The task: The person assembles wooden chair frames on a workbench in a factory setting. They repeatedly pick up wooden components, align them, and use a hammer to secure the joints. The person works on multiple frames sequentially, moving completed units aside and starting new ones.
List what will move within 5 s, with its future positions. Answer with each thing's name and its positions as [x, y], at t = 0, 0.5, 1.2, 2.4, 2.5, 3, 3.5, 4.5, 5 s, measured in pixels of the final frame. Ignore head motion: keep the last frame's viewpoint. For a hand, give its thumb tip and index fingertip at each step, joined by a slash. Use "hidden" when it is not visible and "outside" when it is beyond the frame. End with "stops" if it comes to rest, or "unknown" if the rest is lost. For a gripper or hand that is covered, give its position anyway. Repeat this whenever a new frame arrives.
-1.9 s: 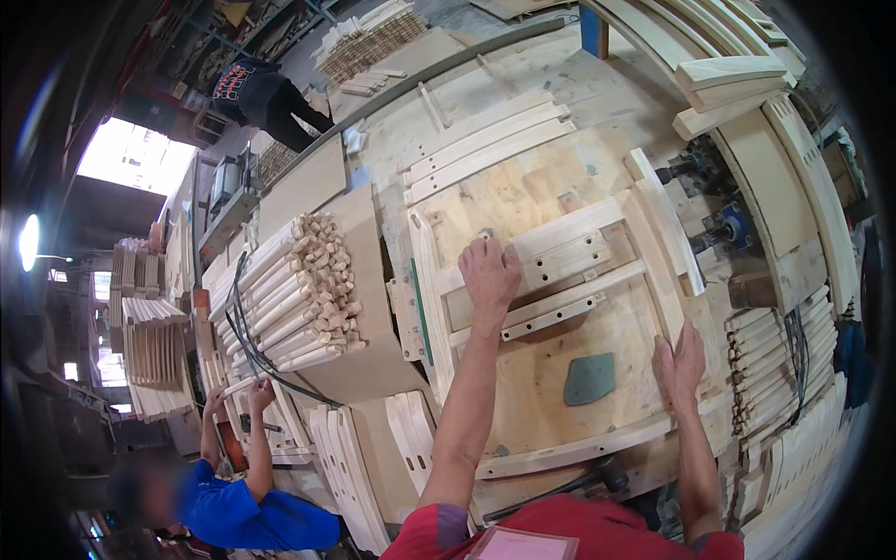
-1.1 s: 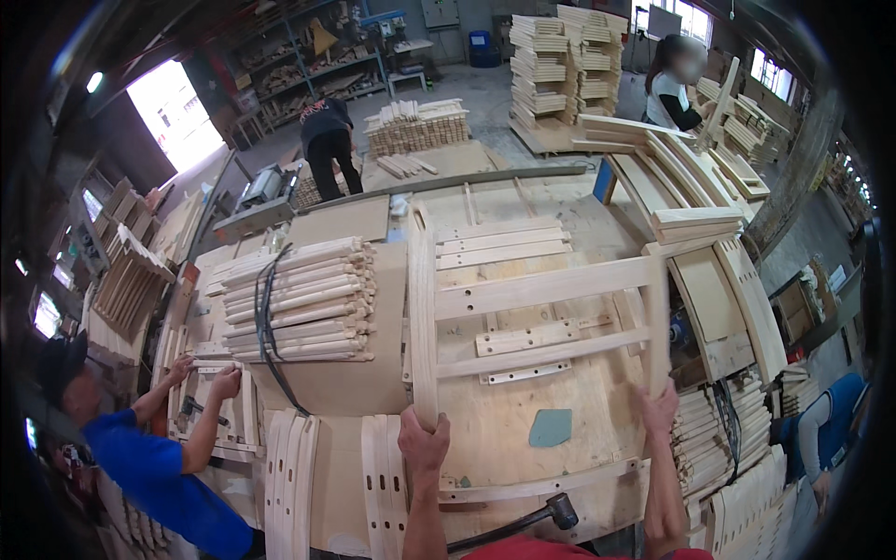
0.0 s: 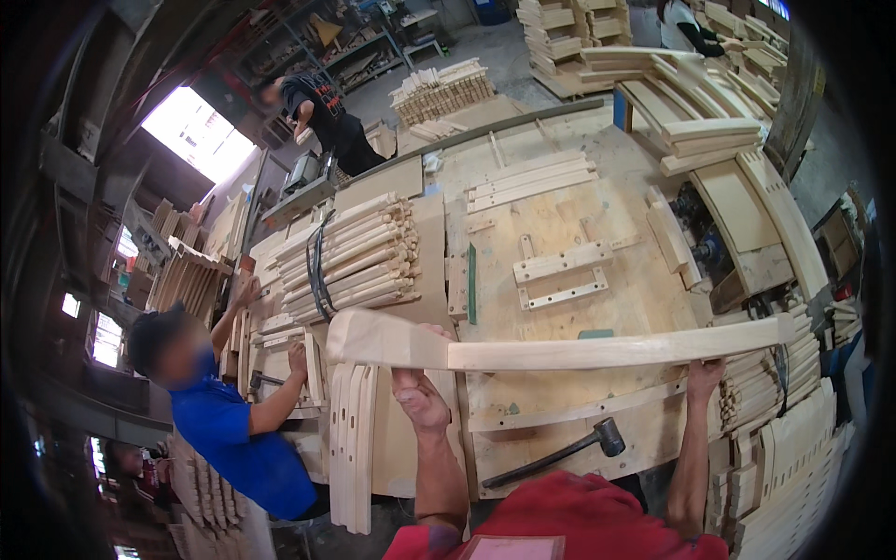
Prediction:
green sandpaper piece: [596, 335] [596, 335] [596, 335] [596, 335] [596, 335] [596, 335] [596, 335] [590, 361] [450, 249]
left hand: [393, 392]/[418, 328] [366, 451]/[408, 403] [351, 508]/[422, 475] [482, 293]/[428, 267] [482, 295]/[436, 271] [484, 330]/[453, 310] [489, 327]/[472, 308] [589, 373]/[581, 345] [449, 256]/[439, 257]
right hand: [693, 343]/[710, 331] [686, 358]/[699, 351] [684, 343]/[694, 334] [676, 287]/[690, 287] [657, 292]/[670, 289] [635, 294]/[652, 296] [642, 309]/[664, 308] [641, 316]/[659, 308] [570, 282]/[589, 249]

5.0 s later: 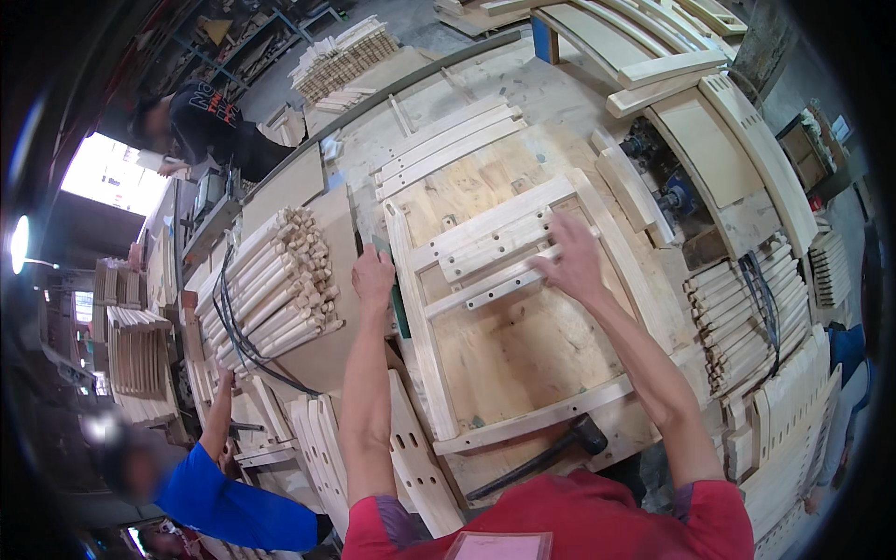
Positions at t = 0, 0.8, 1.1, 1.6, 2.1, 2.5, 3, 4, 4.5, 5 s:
green sandpaper piece: [379, 246] [390, 240] [391, 238] [390, 238] [390, 240] [390, 238] [377, 250] [546, 343] stops
left hand: [383, 250]/[374, 252] [390, 246]/[384, 247] [392, 245]/[386, 245] [391, 247]/[385, 240] [394, 245]/[387, 238] [394, 244]/[387, 238] [381, 254]/[374, 246] [435, 369]/[406, 360] [441, 388]/[415, 380] [438, 373]/[420, 367]
right hand: [533, 260]/[551, 215] [479, 277]/[475, 222] [476, 277]/[473, 224] [469, 276]/[473, 226] [471, 274]/[473, 222] [469, 271]/[471, 219] [463, 253]/[469, 204] [674, 296]/[688, 273] [676, 318]/[691, 303] [665, 328]/[674, 307]

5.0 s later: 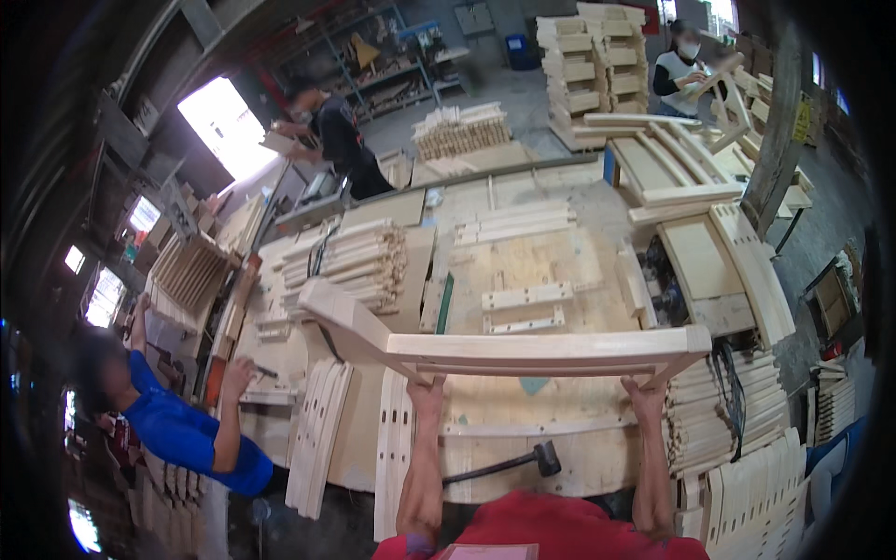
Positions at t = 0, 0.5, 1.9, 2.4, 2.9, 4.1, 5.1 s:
curved slotted wooden side rail: [388, 448] hidden [372, 450] [360, 444] [443, 326] [443, 334] [436, 315]
curved slotted wooden side rail: hidden hidden [737, 265] [660, 285] [609, 317] [621, 327] [621, 327]
left hand: [441, 371]/[429, 366] [446, 244]/[416, 217] [362, 474]/[338, 480] [365, 502]/[364, 504] [455, 354]/[438, 336] [444, 361]/[432, 339] [446, 362]/[424, 344]
right hand: [624, 379]/[636, 366] [668, 277]/[666, 284] [742, 300]/[749, 282] [688, 355]/[689, 331] [612, 337]/[628, 326] [680, 391]/[679, 385] [674, 394]/[673, 388]

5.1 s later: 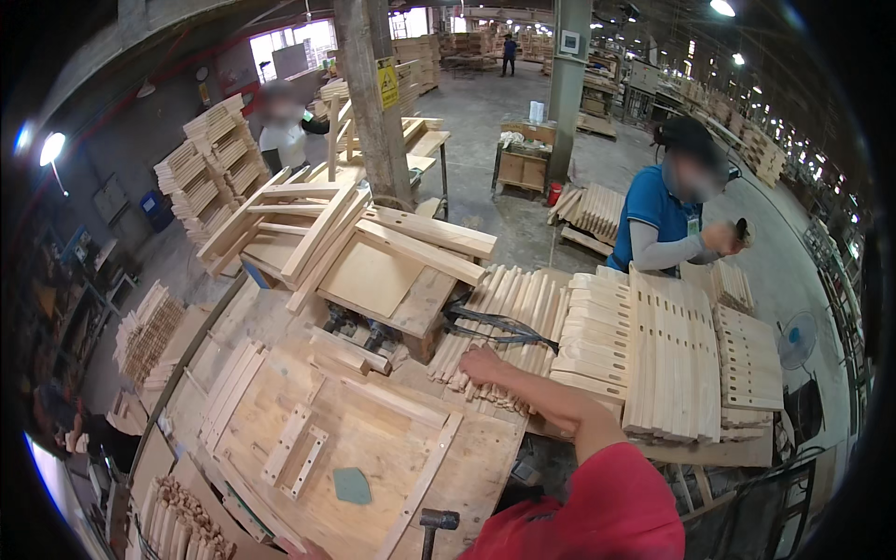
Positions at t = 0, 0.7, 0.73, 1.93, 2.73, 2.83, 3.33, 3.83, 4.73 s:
curved slotted wooden side rail: [259, 511] [278, 518] stops
round wooden dowel: [473, 343] [381, 431] [376, 437] [325, 447] [332, 447] [326, 443] stops
left hand: [308, 532]/[281, 535] [367, 468]/[359, 457] [355, 468]/[350, 458] [329, 542]/[309, 549] [329, 539]/[308, 544] [324, 541]/[301, 547] [325, 460]/[305, 454] [322, 457]/[305, 454] [356, 406]/[344, 399]
right hand: [476, 373]/[471, 370] [348, 482]/[349, 475] [336, 495]/[337, 487] [311, 482]/[310, 483] [308, 494]/[305, 488] [301, 495]/[293, 488] [404, 404]/[399, 381] stops

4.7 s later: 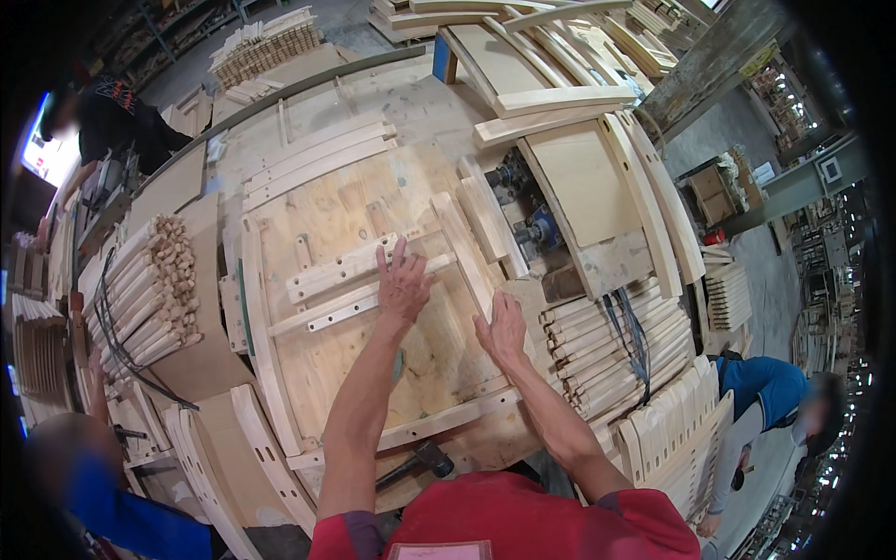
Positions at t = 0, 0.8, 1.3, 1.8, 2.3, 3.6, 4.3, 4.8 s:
flat wooden slat with two holes: [315, 146] [315, 146] [308, 143] [303, 137] [347, 229] [340, 235] [351, 240] [349, 243]
left hand: [431, 275]/[425, 259] [339, 331]/[325, 320] [349, 346]/[326, 334] [350, 344]/[327, 332] [341, 335]/[317, 323] [344, 295]/[316, 275] [401, 221]/[394, 208] [401, 223]/[391, 216]
right hand: [477, 318]/[497, 287] [427, 278]/[434, 243] [318, 152]/[319, 126] [311, 136]/[317, 128] [345, 222]/[353, 221] [404, 249]/[413, 224] [481, 316]/[506, 286] [482, 318]/[506, 289]

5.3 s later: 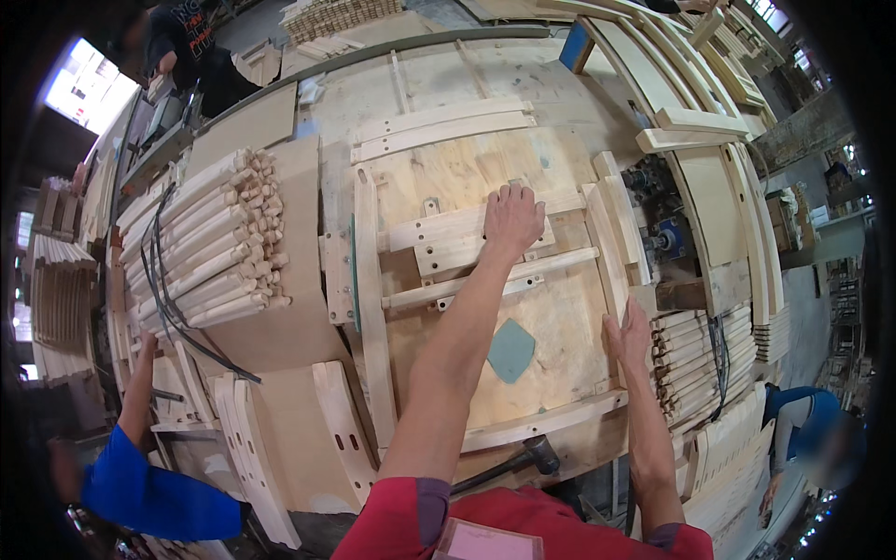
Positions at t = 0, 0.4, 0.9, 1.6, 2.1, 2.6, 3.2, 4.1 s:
curved slotted wooden side rail: [612, 273] [610, 269] [607, 265] [600, 271] stops
left hand: [542, 204]/[527, 196] [553, 269]/[551, 246] [536, 287]/[518, 254] [537, 286]/[512, 266] [535, 287]/[508, 266] [533, 288]/[507, 268] [509, 252]/[490, 224] [457, 217]/[443, 213]
right hand: [607, 315]/[628, 291] [607, 315]/[628, 293] [605, 316]/[627, 287] [599, 319]/[622, 294] [596, 320]/[620, 294] [592, 324]/[617, 298] stops

